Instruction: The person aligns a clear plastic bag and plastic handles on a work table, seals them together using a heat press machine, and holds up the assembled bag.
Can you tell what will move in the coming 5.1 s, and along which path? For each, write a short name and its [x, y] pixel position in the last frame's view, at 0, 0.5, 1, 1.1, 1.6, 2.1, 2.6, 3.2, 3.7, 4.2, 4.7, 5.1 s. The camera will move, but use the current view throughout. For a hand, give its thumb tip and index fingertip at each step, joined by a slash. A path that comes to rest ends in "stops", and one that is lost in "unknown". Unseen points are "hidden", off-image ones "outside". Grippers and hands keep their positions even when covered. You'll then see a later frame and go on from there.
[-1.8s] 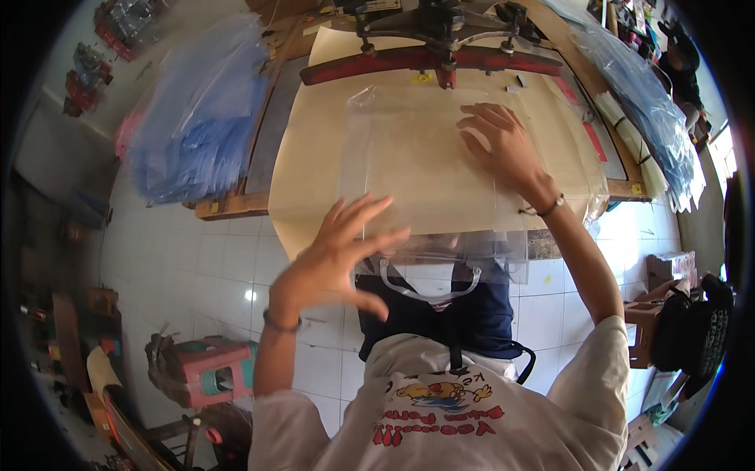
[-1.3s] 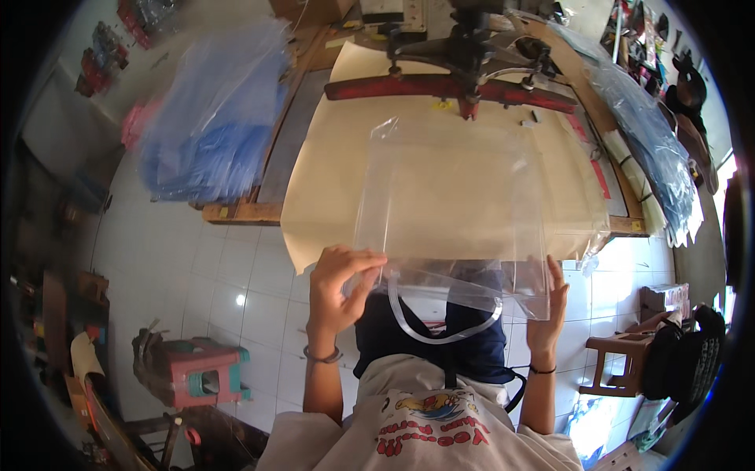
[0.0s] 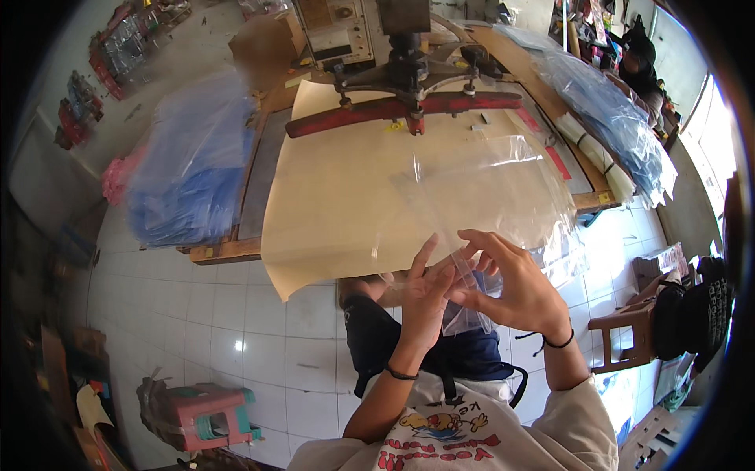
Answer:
clear plastic bag with handles: [493, 218] [486, 230] [492, 225] [493, 222] [485, 182] [461, 224] [479, 229] [459, 134] [469, 119] [426, 193] [410, 245] [403, 240]
left hand: [454, 269]/[435, 233] [379, 277]/[382, 267] [430, 203]/[429, 168] [423, 198]/[420, 171] [377, 206]/[387, 150] [369, 278]/[367, 265] [403, 323]/[394, 307] [343, 248]/[313, 181] [243, 127]/[209, 87] [304, 127]/[309, 94] [333, 187]/[337, 187] [332, 192]/[325, 199]
right hand: [462, 290]/[463, 241] [478, 291]/[470, 272] [493, 294]/[491, 272] [539, 290]/[550, 275] [508, 305]/[532, 262] [515, 355]/[567, 264] [553, 321]/[563, 269] [574, 257]/[589, 154] [651, 252]/[630, 120] [525, 102]/[514, 75] [465, 165]/[458, 152] [465, 177]/[453, 169]

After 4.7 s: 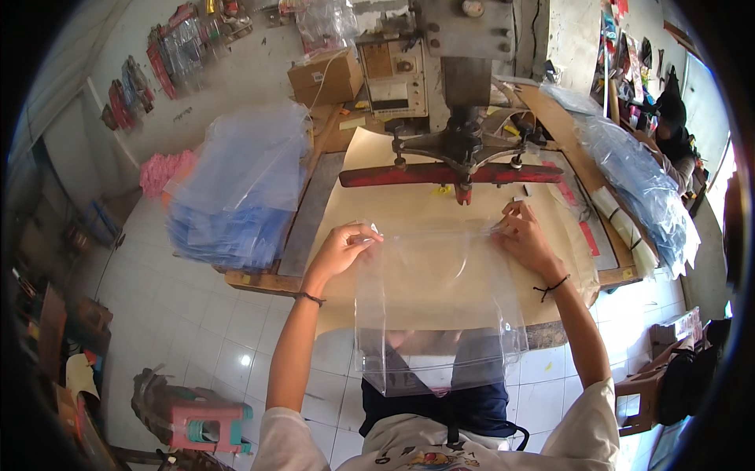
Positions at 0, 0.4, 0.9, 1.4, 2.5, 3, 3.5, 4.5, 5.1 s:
clear plastic bag with handles: [439, 306] [434, 302] [433, 300] [434, 303] [346, 132] [375, 263] [372, 283] [369, 258] [376, 229]
left hand: [375, 241]/[379, 242] [373, 246]/[366, 251] [374, 243]/[382, 233] [379, 245]/[387, 231] [190, 131]/[178, 109] [381, 361]/[393, 352] [367, 383]/[361, 348] [360, 320]/[358, 299] [332, 278]/[318, 257]
right hand: [500, 235]/[495, 222] [499, 248]/[489, 239] [497, 251]/[492, 243] [492, 234]/[499, 233] [532, 86]/[522, 65] [490, 274]/[480, 269] [490, 268]/[460, 255] [446, 234]/[448, 218] [448, 221]/[450, 205]

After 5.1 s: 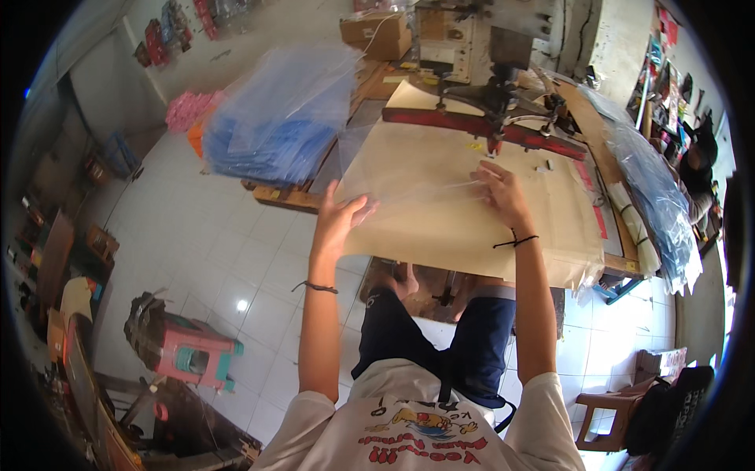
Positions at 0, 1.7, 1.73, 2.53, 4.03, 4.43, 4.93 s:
clear plastic bag with handles: [413, 165] [447, 147] [448, 147] [476, 152] [493, 143] [495, 140] [499, 145]
left hand: [366, 199]/[354, 182] [392, 162]/[389, 151] [396, 161]/[394, 150] [423, 146]/[421, 139] [448, 146]/[440, 136] [455, 153]/[451, 134] [459, 147]/[459, 139]
right hand: [479, 173]/[482, 162] [504, 163]/[501, 158] [508, 164]/[505, 160] [525, 170]/[524, 164] [545, 162]/[550, 163] stops

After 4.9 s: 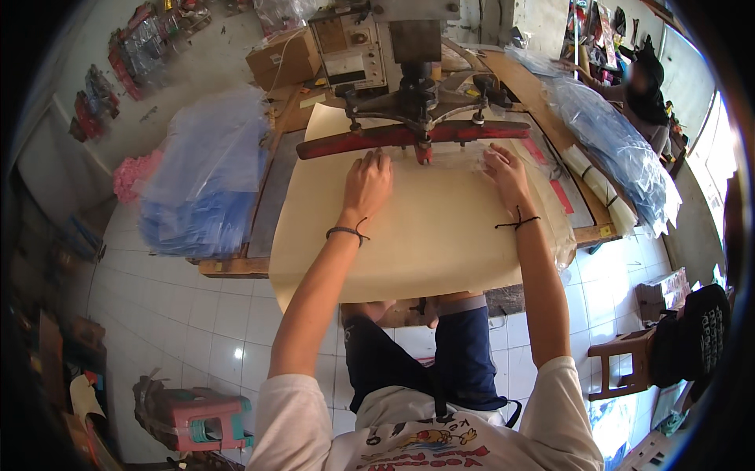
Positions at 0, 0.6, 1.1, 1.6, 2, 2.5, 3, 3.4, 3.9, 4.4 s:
clear plastic bag with handles: [431, 147] [435, 148] [439, 151] [442, 155] [435, 154] [423, 147] [412, 149] [432, 149] stops
left hand: [387, 164]/[385, 155] [394, 165]/[382, 166] [394, 169]/[379, 171] [393, 175]/[381, 172] [383, 170]/[384, 163] [389, 170]/[397, 158] stops
right hand: [486, 152]/[489, 145] [483, 154]/[489, 145] [496, 152]/[489, 150] [449, 217]/[448, 198] [422, 200]/[434, 175] [422, 183]/[434, 163] [462, 187]/[460, 167] [475, 167]/[470, 160] [484, 168]/[477, 161] [492, 168]/[478, 154]

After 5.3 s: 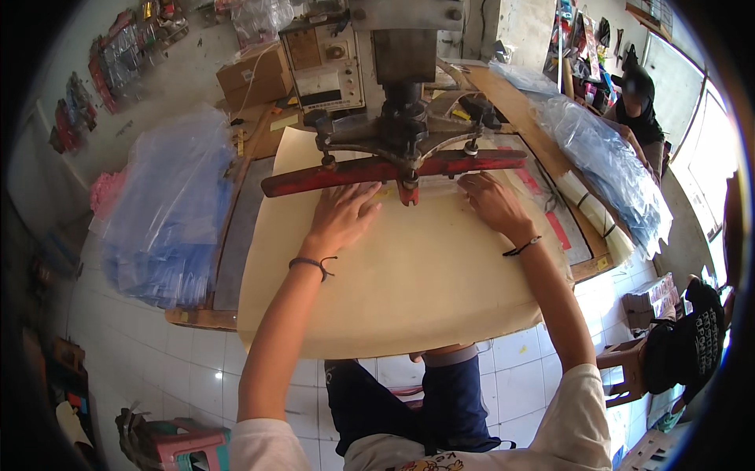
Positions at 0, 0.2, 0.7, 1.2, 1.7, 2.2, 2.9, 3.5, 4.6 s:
clear plastic bag with handles: [419, 177] [419, 178] [369, 125] [368, 123] [361, 121] [366, 121] [364, 124] [362, 124] [358, 141]
left hand: [375, 207]/[372, 181] [373, 202]/[374, 181] [375, 198]/[380, 183] [381, 199]/[386, 184] [374, 207]/[359, 181] [373, 220]/[359, 193] [376, 223]/[371, 194] [380, 230]/[365, 204] [340, 125]/[325, 140]
right hand: [471, 197]/[462, 182] [467, 198]/[463, 181] [465, 206]/[468, 184] [469, 204]/[475, 180] [467, 207]/[467, 182] [469, 208]/[472, 182] [474, 208]/[477, 189] [481, 218]/[481, 187] [448, 133]/[444, 134]

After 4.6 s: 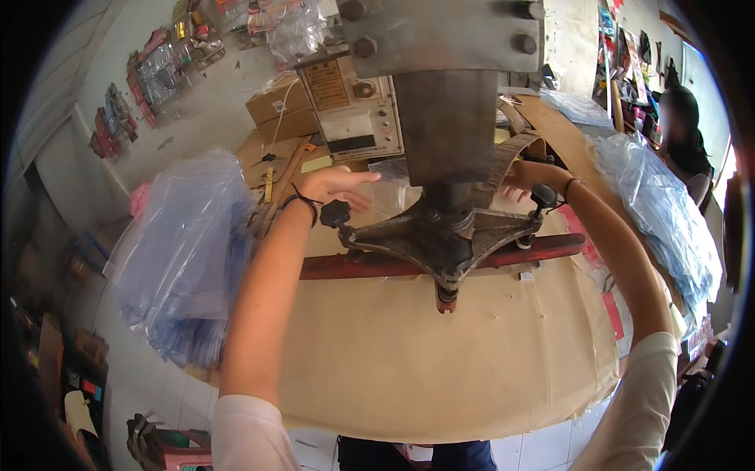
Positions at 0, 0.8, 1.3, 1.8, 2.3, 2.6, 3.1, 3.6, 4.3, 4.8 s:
clear plastic bag with handles: [401, 194] [409, 173] [406, 179] [406, 179] [406, 179] [406, 179] [407, 181] [410, 180] [409, 179] [423, 217]
left hand: [380, 174]/[365, 186] [392, 181]/[383, 173] [348, 218]/[341, 194] [344, 238]/[344, 228] [332, 263]/[320, 244] [384, 320]/[381, 304] [405, 320]/[403, 287] [413, 312]/[412, 275] [414, 309]/[427, 273] [430, 308]/[432, 277]
right hand: [505, 184]/[500, 182] [513, 185]/[516, 181] [573, 216]/[568, 208] [555, 252]/[563, 217] [577, 245]/[582, 217] [564, 283]/[560, 276] [533, 304]/[528, 272] [532, 302]/[532, 271] [533, 297]/[531, 271] [538, 287]/[536, 264]

